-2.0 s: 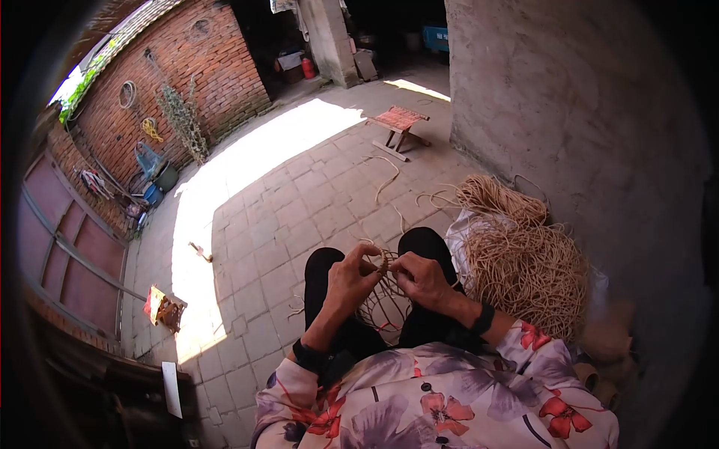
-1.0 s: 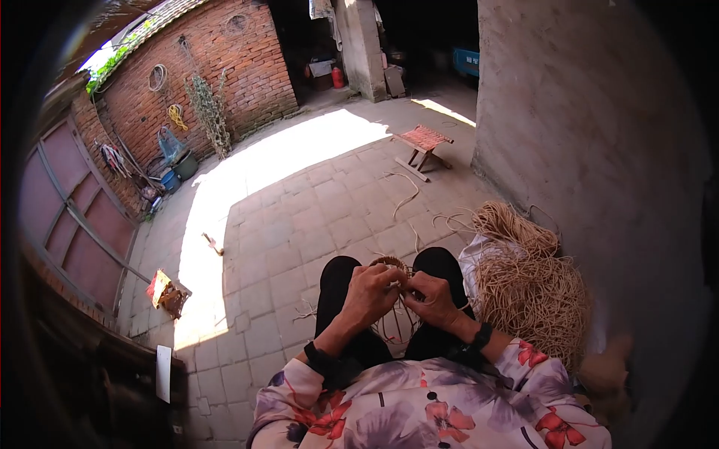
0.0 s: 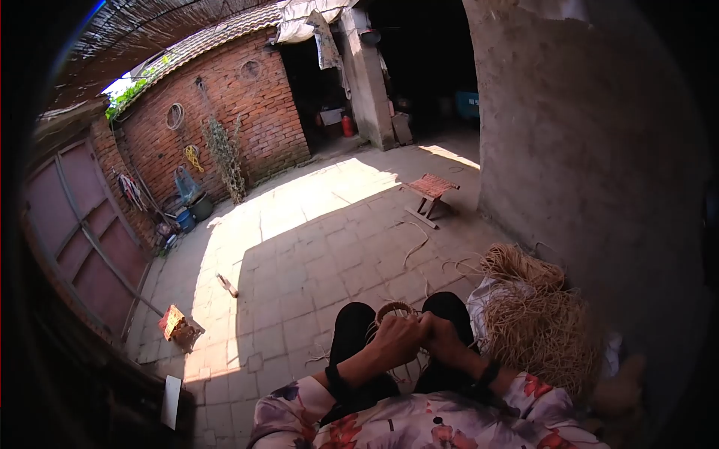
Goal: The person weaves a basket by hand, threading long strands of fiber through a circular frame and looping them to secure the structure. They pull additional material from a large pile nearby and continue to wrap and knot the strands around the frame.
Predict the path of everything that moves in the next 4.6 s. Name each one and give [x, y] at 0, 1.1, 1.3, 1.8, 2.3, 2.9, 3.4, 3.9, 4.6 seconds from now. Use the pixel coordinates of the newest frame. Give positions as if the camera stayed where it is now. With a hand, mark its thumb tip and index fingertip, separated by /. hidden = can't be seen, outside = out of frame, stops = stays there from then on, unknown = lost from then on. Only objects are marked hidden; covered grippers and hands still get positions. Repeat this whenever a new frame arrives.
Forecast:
small woven basket frame with loose ribs: [397, 323] [400, 325] [405, 344] [404, 334] [406, 341] [408, 344] [412, 343] [410, 345] [400, 344]
long twisted fiber strand: hidden [407, 312] [415, 314] [451, 311] [463, 301] [408, 318] [423, 306] [437, 294] [434, 287]
left hand: [419, 335]/[420, 325] [409, 350]/[414, 331] [405, 327]/[409, 315] [396, 325]/[396, 322] [398, 335]/[401, 330] [400, 339]/[399, 328] [407, 327]/[402, 325] [404, 326]/[401, 322] [397, 326]/[394, 318]
right hand: [412, 339]/[418, 327] [405, 350]/[404, 338] [410, 342]/[410, 336] [511, 320]/[503, 333] [532, 291]/[542, 283] [407, 324]/[411, 318] [398, 308]/[403, 299] [416, 332]/[420, 326] [404, 328]/[406, 322]

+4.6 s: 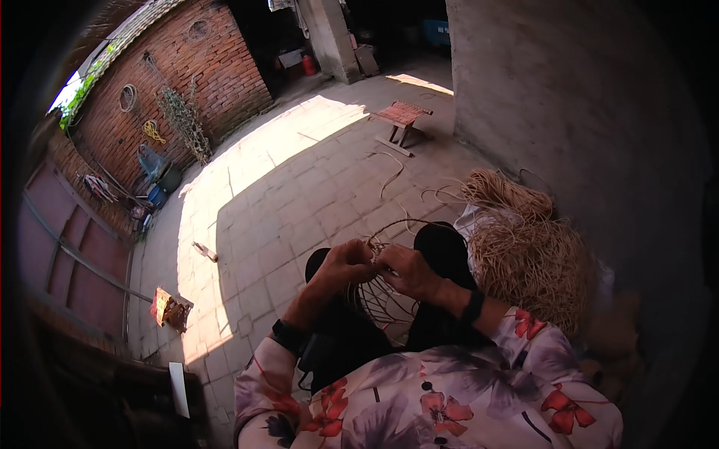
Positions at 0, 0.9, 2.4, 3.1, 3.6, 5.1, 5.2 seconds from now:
long twisted fiber strand: [411, 221] [416, 223] [431, 224] [428, 226] [407, 215] [425, 244] [426, 261]
left hand: [373, 272]/[369, 262] [378, 274]/[379, 253] [373, 267]/[366, 264] [374, 267]/[370, 264] [370, 256]/[369, 249] [380, 273]/[371, 260] [383, 274]/[375, 254]
right hand: [382, 272]/[383, 265] [386, 273]/[393, 272] [411, 274]/[413, 272] [410, 274]/[411, 272] [376, 270]/[375, 263] [394, 253]/[398, 246] [395, 266]/[402, 261]

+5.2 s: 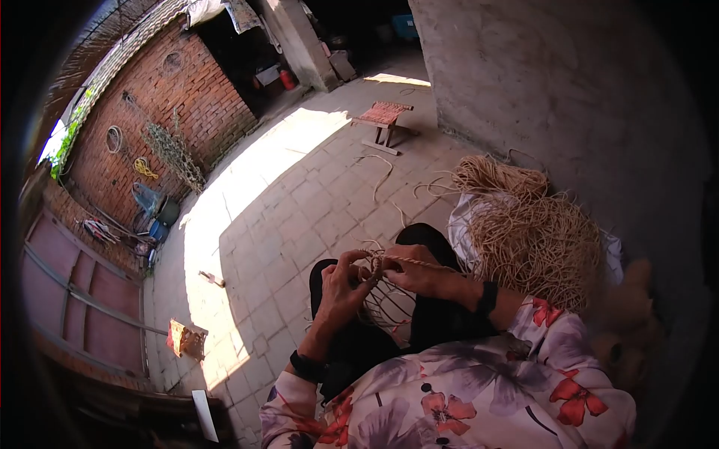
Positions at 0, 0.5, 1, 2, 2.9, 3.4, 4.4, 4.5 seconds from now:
small woven basket frame with loose ribs: [384, 292] [375, 295] [369, 299] [369, 300] [377, 291] [381, 287] stops
long twisted fiber strand: [416, 262] [407, 233] [399, 230] [399, 232] [411, 229] [431, 272] [438, 272] [438, 270]
left hand: [374, 280]/[364, 261] [370, 284]/[363, 251] [363, 277]/[357, 248] [360, 275]/[364, 248] [370, 281]/[363, 276] [375, 279]/[367, 276] stops
right hand: [386, 271]/[392, 265] [377, 279]/[382, 276] [371, 271]/[373, 268] [374, 276]/[378, 274] [386, 284]/[392, 283] [461, 270]/[466, 272] [490, 271]/[491, 270] [489, 267]/[489, 266]

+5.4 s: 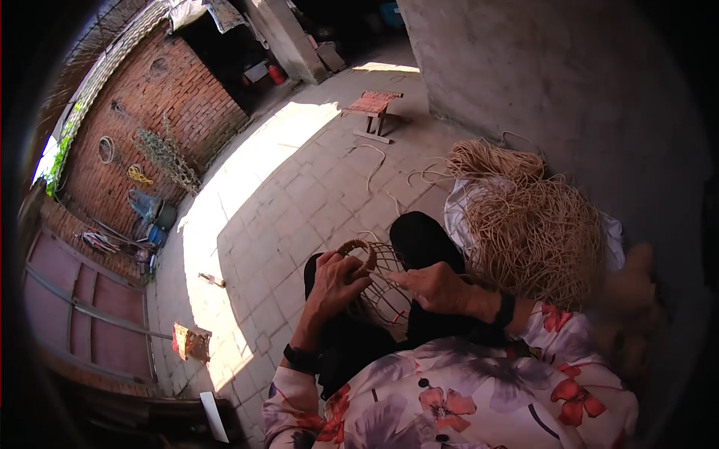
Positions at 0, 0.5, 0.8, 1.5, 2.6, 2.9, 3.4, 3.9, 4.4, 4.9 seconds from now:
small woven basket frame with loose ribs: [377, 281] [375, 277] [380, 275] [376, 276] [366, 278] [371, 279] [360, 288] [346, 297] [363, 295] [373, 295]
long twisted fiber strand: [393, 281] [438, 271] [453, 276] [459, 274] [362, 258] [361, 264] [358, 277] [307, 228] [283, 257] [318, 215]
left hand: [368, 283]/[365, 273] [368, 279]/[361, 269] [368, 273]/[363, 251] [368, 261]/[363, 246] [357, 304]/[362, 287] [374, 304]/[375, 287] [379, 314]/[382, 300] [316, 292]/[332, 296] [282, 297]/[294, 294] [339, 223]/[352, 224]
right hand: [409, 290]/[391, 275] [388, 294]/[388, 289] [401, 295]/[401, 288] [404, 295]/[408, 288] [369, 247]/[372, 246] [380, 246]/[368, 240] [367, 266]/[360, 264] [351, 252]/[339, 226] [366, 297]/[364, 291] [382, 289]/[381, 283]

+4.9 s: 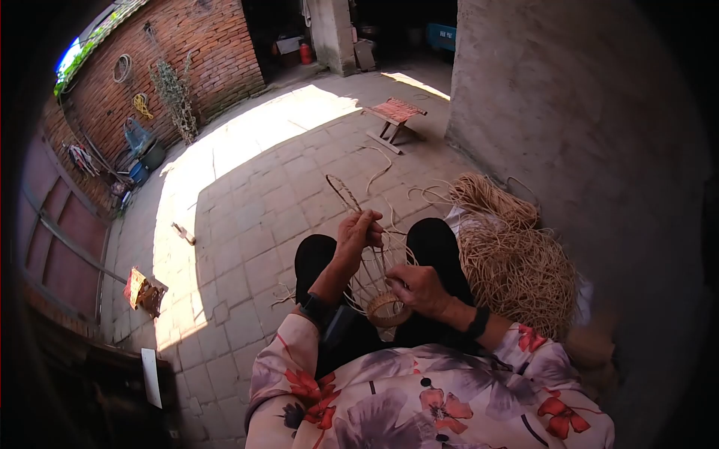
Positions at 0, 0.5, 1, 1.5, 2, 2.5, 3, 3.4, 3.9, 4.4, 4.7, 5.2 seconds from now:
long twisted fiber strand: [346, 195] [351, 197] [355, 255] [287, 276] [302, 264] [346, 212] [345, 222] [386, 209] [372, 229] [370, 232] [362, 239] [403, 199]
left hand: [366, 209]/[376, 214] [364, 255]/[381, 216] [345, 304]/[356, 293] [245, 299]/[243, 284] [346, 293]/[346, 294] [372, 252]/[370, 250] [376, 259]/[374, 256] [379, 265]/[375, 259] [380, 268]/[378, 266] [374, 261]/[370, 257] [367, 268]/[369, 264] [361, 273]/[359, 258]
right hand: [393, 284]/[394, 278] [393, 292]/[390, 284] [400, 283]/[395, 273] [381, 281]/[393, 280] [396, 266]/[400, 270] [396, 269]/[399, 271] [396, 269]/[399, 270] [396, 266]/[397, 268] [393, 267]/[398, 269] [388, 269]/[394, 269] [386, 276]/[391, 261] [401, 269]/[388, 262]

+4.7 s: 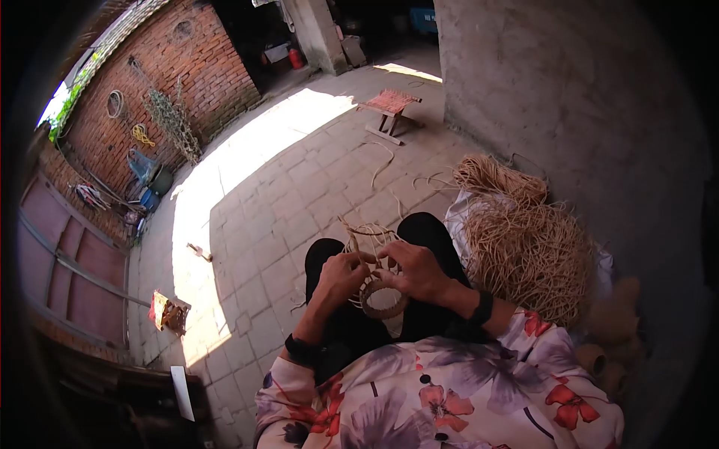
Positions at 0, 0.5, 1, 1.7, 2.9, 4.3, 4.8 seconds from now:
long twisted fiber strand: [354, 239] [390, 194] [310, 298] [305, 288] [336, 153] [335, 286] [340, 295]
left hand: [364, 267]/[367, 262] [357, 274]/[354, 259] [277, 313]/[280, 306] [266, 306]/[281, 306] [313, 131]/[323, 110] [382, 291]/[395, 250] [290, 321]/[296, 330]
right hand: [381, 274]/[384, 258] [396, 265]/[382, 259] [395, 281]/[380, 280] [374, 271]/[374, 266] [402, 299]/[381, 281] [401, 285]/[388, 274] [405, 287]/[386, 277]

